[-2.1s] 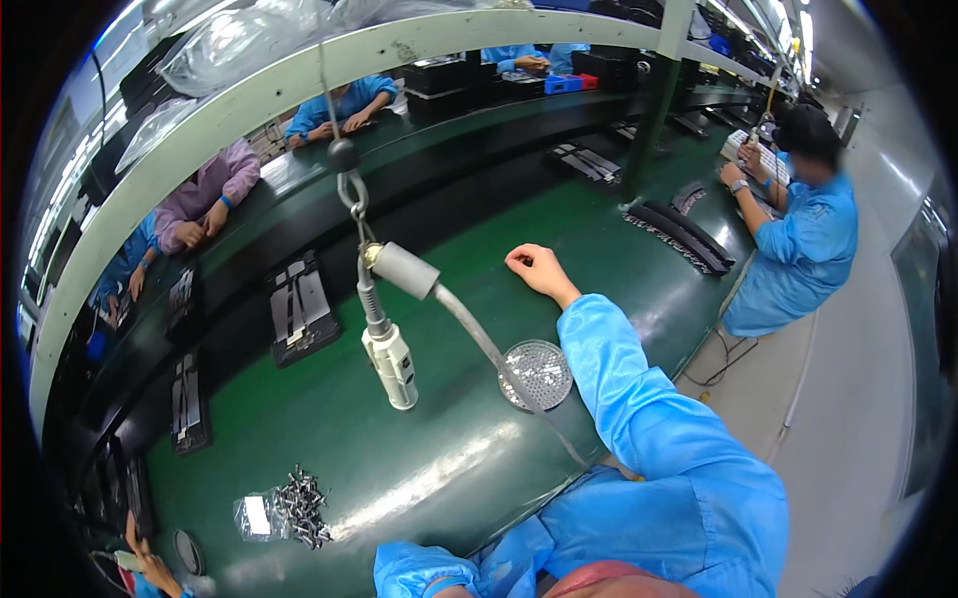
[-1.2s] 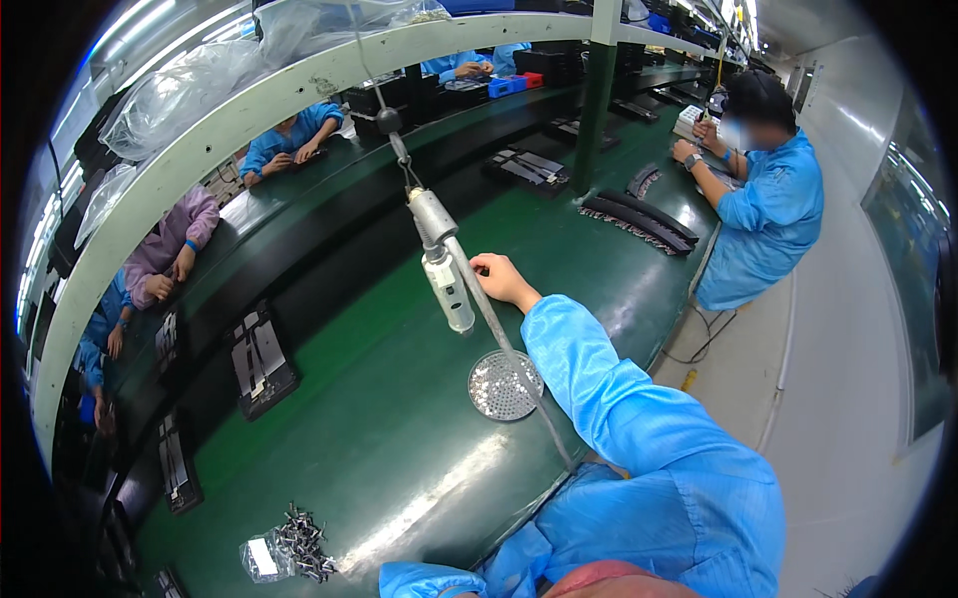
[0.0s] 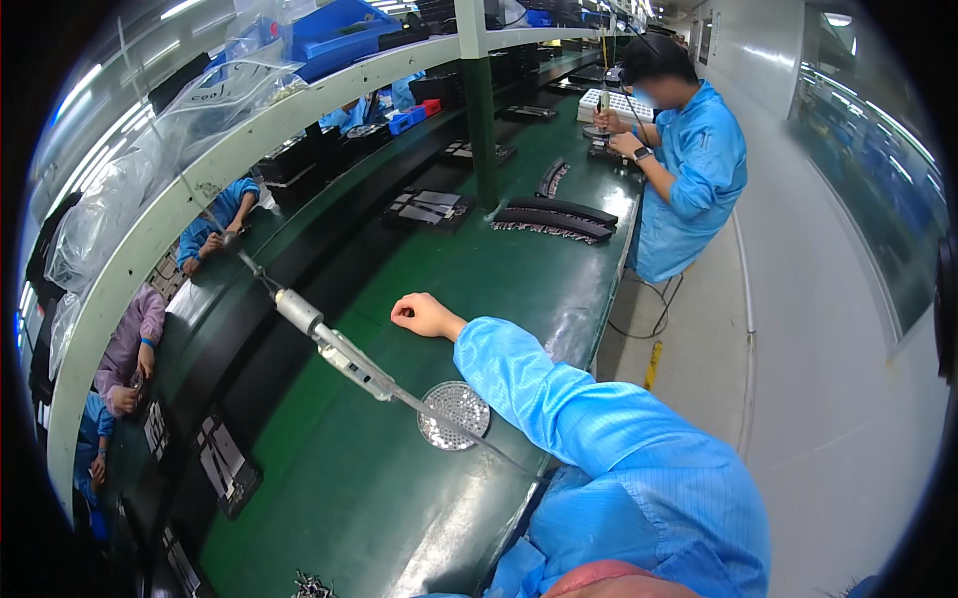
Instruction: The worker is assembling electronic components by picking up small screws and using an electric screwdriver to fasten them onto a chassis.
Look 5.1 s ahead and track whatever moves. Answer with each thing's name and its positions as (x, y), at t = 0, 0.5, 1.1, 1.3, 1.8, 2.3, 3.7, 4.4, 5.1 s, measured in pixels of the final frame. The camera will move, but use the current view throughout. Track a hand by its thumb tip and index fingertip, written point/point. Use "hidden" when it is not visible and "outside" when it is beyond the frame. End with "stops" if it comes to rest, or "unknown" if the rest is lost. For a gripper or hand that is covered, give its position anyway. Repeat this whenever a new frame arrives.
white corded electric screwdriver: (353, 363) (353, 363) (353, 363) (353, 363) (353, 363) (353, 363) (353, 363) (327, 429) (467, 331)
black tablet chassis with silver panel: (428, 208) (428, 208) (428, 208) (428, 208) (428, 208) (428, 208) (313, 364) (320, 483) (412, 517)
right hand: (395, 320)/(394, 318) (395, 322)/(394, 319) (395, 320)/(394, 317) (395, 320)/(394, 318) (395, 319)/(394, 317) (394, 319)/(394, 317) (346, 356)/(349, 357) (342, 482)/(306, 459) (439, 381)/(430, 362)

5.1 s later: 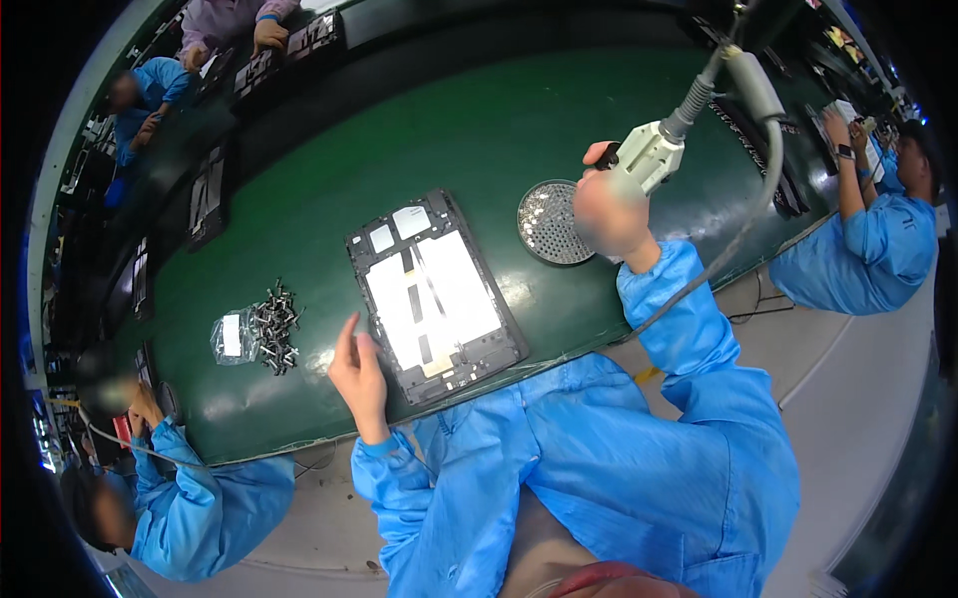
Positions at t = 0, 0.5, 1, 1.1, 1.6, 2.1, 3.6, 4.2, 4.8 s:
white corded electric screwdriver: (644, 161) (626, 162) (629, 180) (617, 175) (611, 164) (591, 132) (319, 208) (322, 212) (334, 193)
black tablet chassis with silver panel: (434, 299) (455, 330) stops
left hand: (366, 334)/(360, 318) (373, 327)/(361, 309) (376, 330)/(363, 311) (376, 333)/(363, 314) (336, 335)/(332, 323) (303, 320)/(303, 311) (392, 256)/(394, 252) (391, 259)/(394, 255) (382, 262)/(381, 255)
right hand: (580, 182)/(585, 157) (567, 191)/(576, 164) (569, 205)/(577, 177) (567, 200)/(573, 170) (571, 178)/(575, 137) (539, 154)/(548, 97) (342, 223)/(345, 193) (346, 227)/(349, 199) (355, 210)/(360, 182)

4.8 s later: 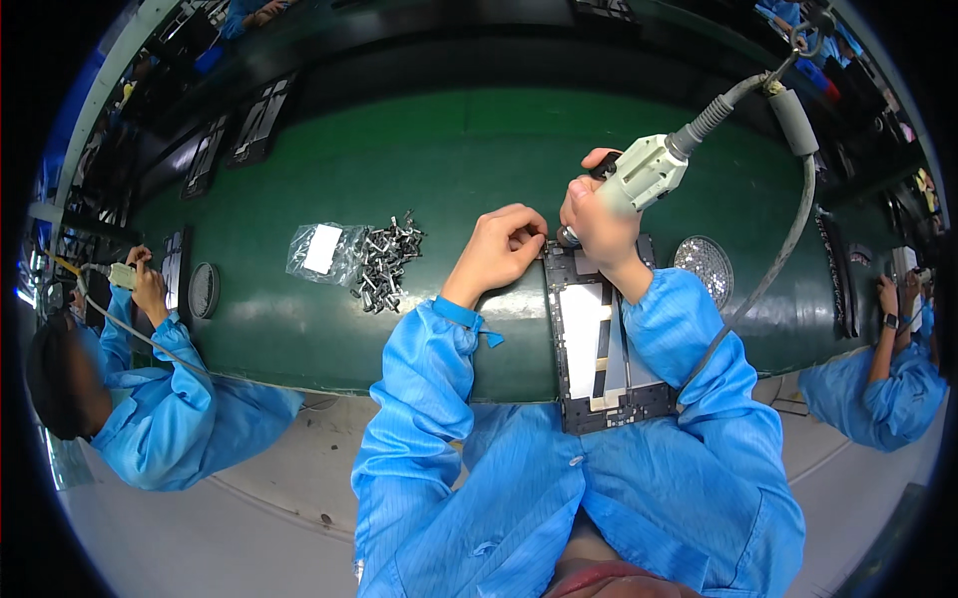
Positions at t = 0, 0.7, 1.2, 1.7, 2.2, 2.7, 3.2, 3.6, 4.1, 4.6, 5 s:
white corded electric screwdriver: (639, 175) (637, 179) (636, 179) (637, 179) (638, 179) (636, 178) (623, 182) (617, 184) (606, 185) (606, 186) (618, 162)
left hand: (539, 241)/(541, 234) (551, 254)/(547, 244) (550, 253)/(547, 242) (547, 251)/(546, 242) (550, 252)/(549, 243) (551, 255)/(554, 236) (542, 243)/(542, 235) (543, 243)/(542, 236) (544, 242)/(541, 237) (542, 238)/(542, 236) (534, 315)/(516, 298)
right hand: (571, 186)/(585, 162) (570, 187)/(583, 163) (566, 188)/(580, 162) (568, 188)/(581, 162) (569, 189)/(582, 163) (568, 189)/(581, 162) (555, 195)/(569, 169) (549, 196)/(563, 170) (539, 202)/(550, 180) (539, 205)/(551, 190) (559, 184)/(575, 161)

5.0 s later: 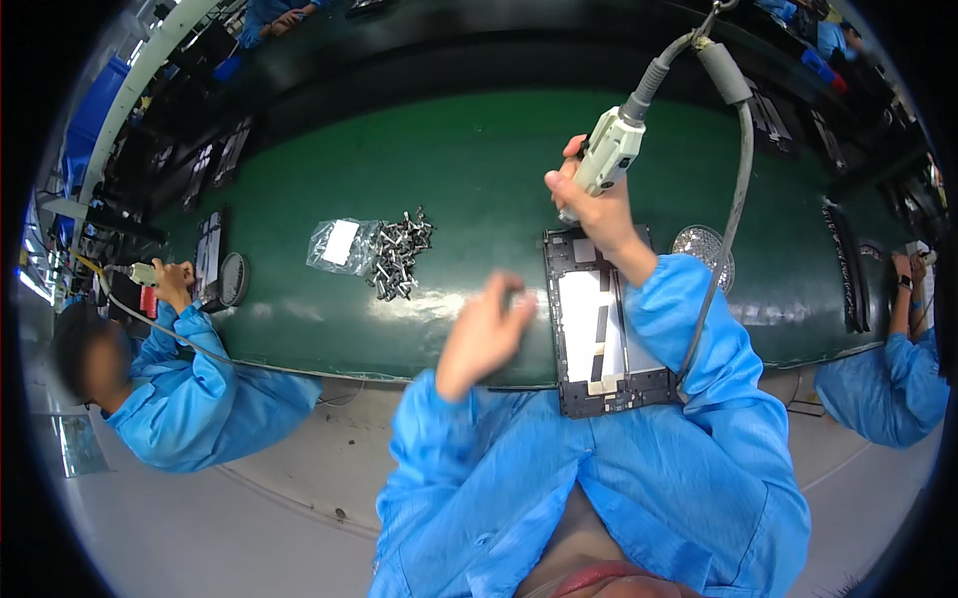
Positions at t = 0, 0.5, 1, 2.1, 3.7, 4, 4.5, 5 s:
white corded electric screwdriver: (608, 152) (705, 118) (718, 114) (718, 114) (750, 221) stops
black tablet chassis with silver panel: (606, 321) (567, 240) (376, 94) stops
black tablet chassis with silver panel: (768, 117) (768, 117) (768, 117) (624, 115) (602, 277) (595, 279) stops
left hand: (534, 304)/(519, 288) (533, 300)/(519, 285) (526, 145)/(500, 122) (570, 131)/(548, 123) (446, 335)/(431, 309) (508, 302)/(495, 275) stops
right hand: (552, 175)/(567, 154) (673, 147)/(689, 134) (723, 150)/(720, 122) (675, 123)/(662, 117) (711, 221)/(719, 201) (703, 222)/(712, 203) (702, 219)/(711, 203) (702, 229)/(712, 209)

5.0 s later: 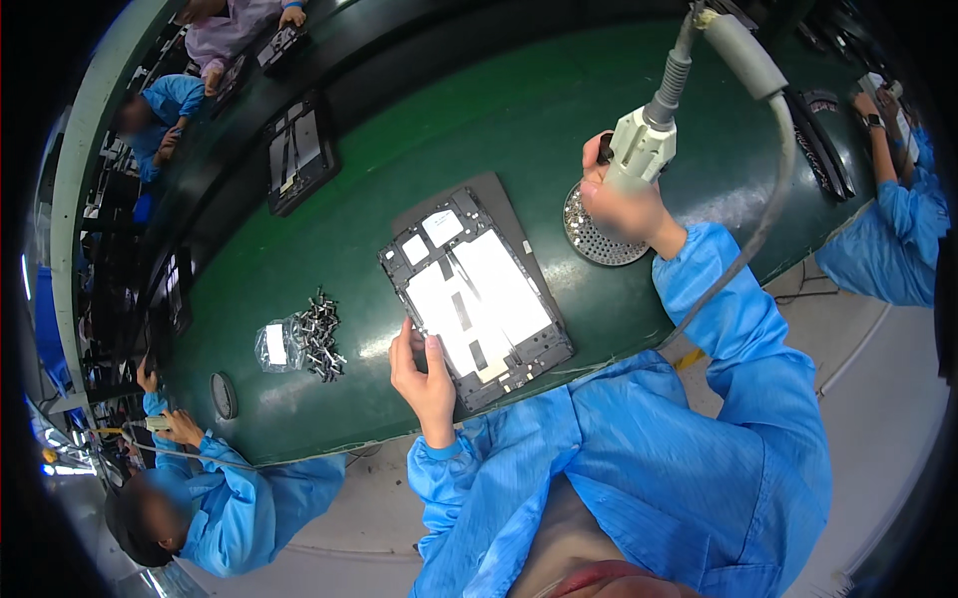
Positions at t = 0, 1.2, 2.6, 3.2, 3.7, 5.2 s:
white corded electric screwdriver: (638, 151) (635, 157) (571, 82) (496, 88) (498, 83) (490, 96)
small black and silver component: hidden hidden hidden (341, 258) (347, 241) (324, 302)
right hand: (582, 188)/(586, 159) (580, 186)/(583, 152) (492, 144)/(483, 89) (430, 155)/(414, 104) (431, 150)/(418, 100) (432, 157)/(416, 110)

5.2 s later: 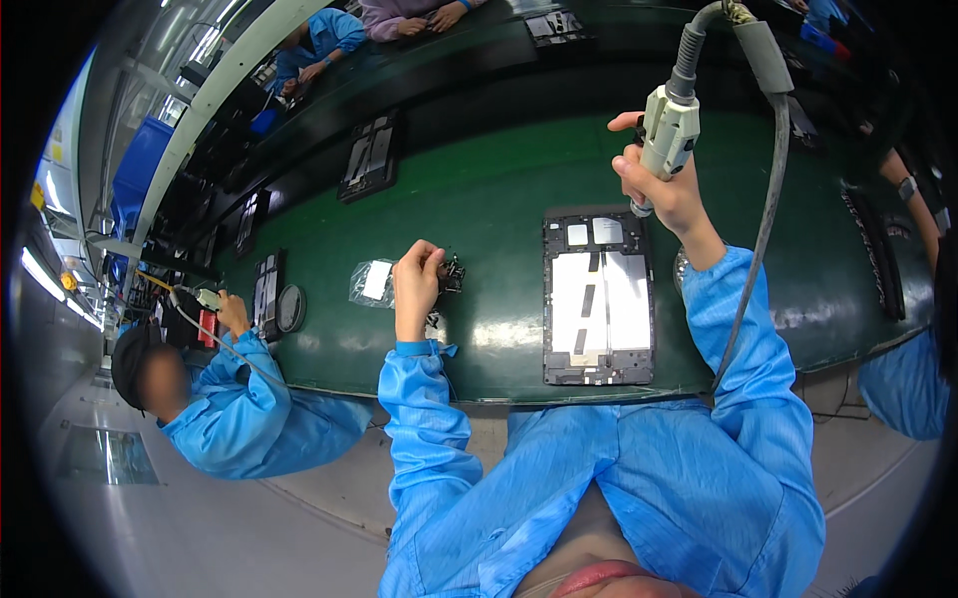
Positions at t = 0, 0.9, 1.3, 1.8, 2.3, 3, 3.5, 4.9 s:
white corded electric screwdriver: (666, 138) (663, 140) (664, 135) (664, 136) (649, 140) (606, 182) (603, 192) (595, 201)
small black and silver component: (443, 259) (537, 219) (551, 221) (554, 222) (548, 230) (572, 267) stops
left hand: (437, 248)/(435, 257) (530, 218)/(527, 222) (546, 216)/(539, 218) (550, 216)/(545, 219) (543, 231)/(543, 228) (566, 266)/(566, 263) stops
right hand: (617, 164)/(611, 125) (614, 166)/(610, 129) (616, 163)/(610, 126) (614, 164)/(611, 127) (597, 171)/(593, 141) (551, 209)/(558, 188) (549, 217)/(555, 195) (543, 225)/(553, 210)

